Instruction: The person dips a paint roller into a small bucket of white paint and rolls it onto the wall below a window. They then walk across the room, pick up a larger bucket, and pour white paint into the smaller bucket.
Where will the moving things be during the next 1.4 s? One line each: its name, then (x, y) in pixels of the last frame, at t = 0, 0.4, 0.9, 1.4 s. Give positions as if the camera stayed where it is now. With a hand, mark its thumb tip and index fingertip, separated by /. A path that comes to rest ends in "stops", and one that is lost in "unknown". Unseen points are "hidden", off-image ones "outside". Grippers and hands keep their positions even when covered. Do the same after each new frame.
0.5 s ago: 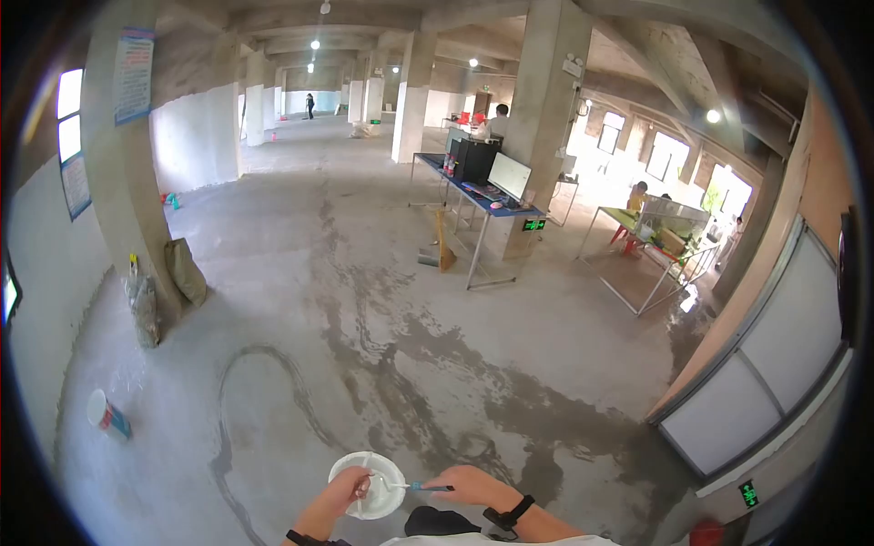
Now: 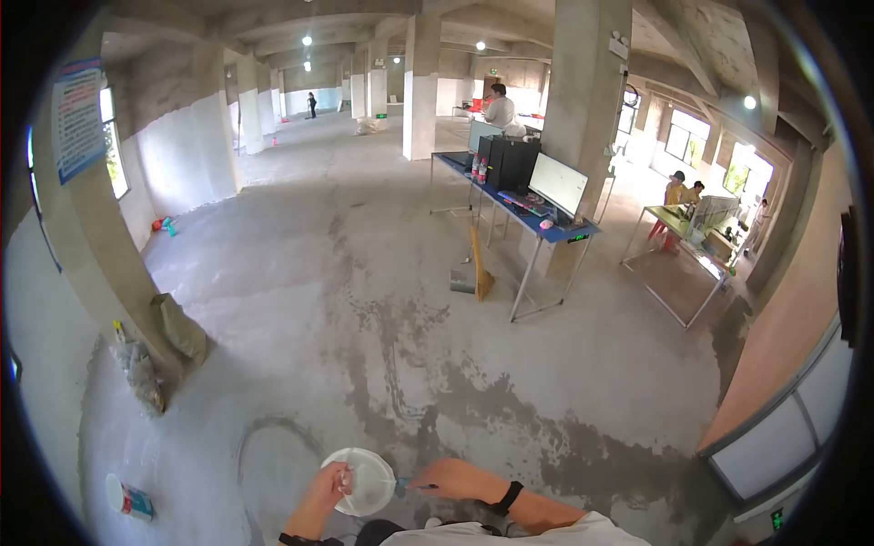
small white paint bucket: (358, 482) (330, 319) (334, 221) (332, 158)
blue-handled paint roller: (402, 486) (357, 314) (352, 216) (348, 159)
left hand: (340, 464)/(349, 471) (329, 305)/(333, 311) (332, 213)/(334, 216) (331, 154)/(333, 156)
right hand: (423, 493)/(411, 487) (368, 319)/(363, 317) (358, 219)/(355, 218) (354, 159)/(351, 159)

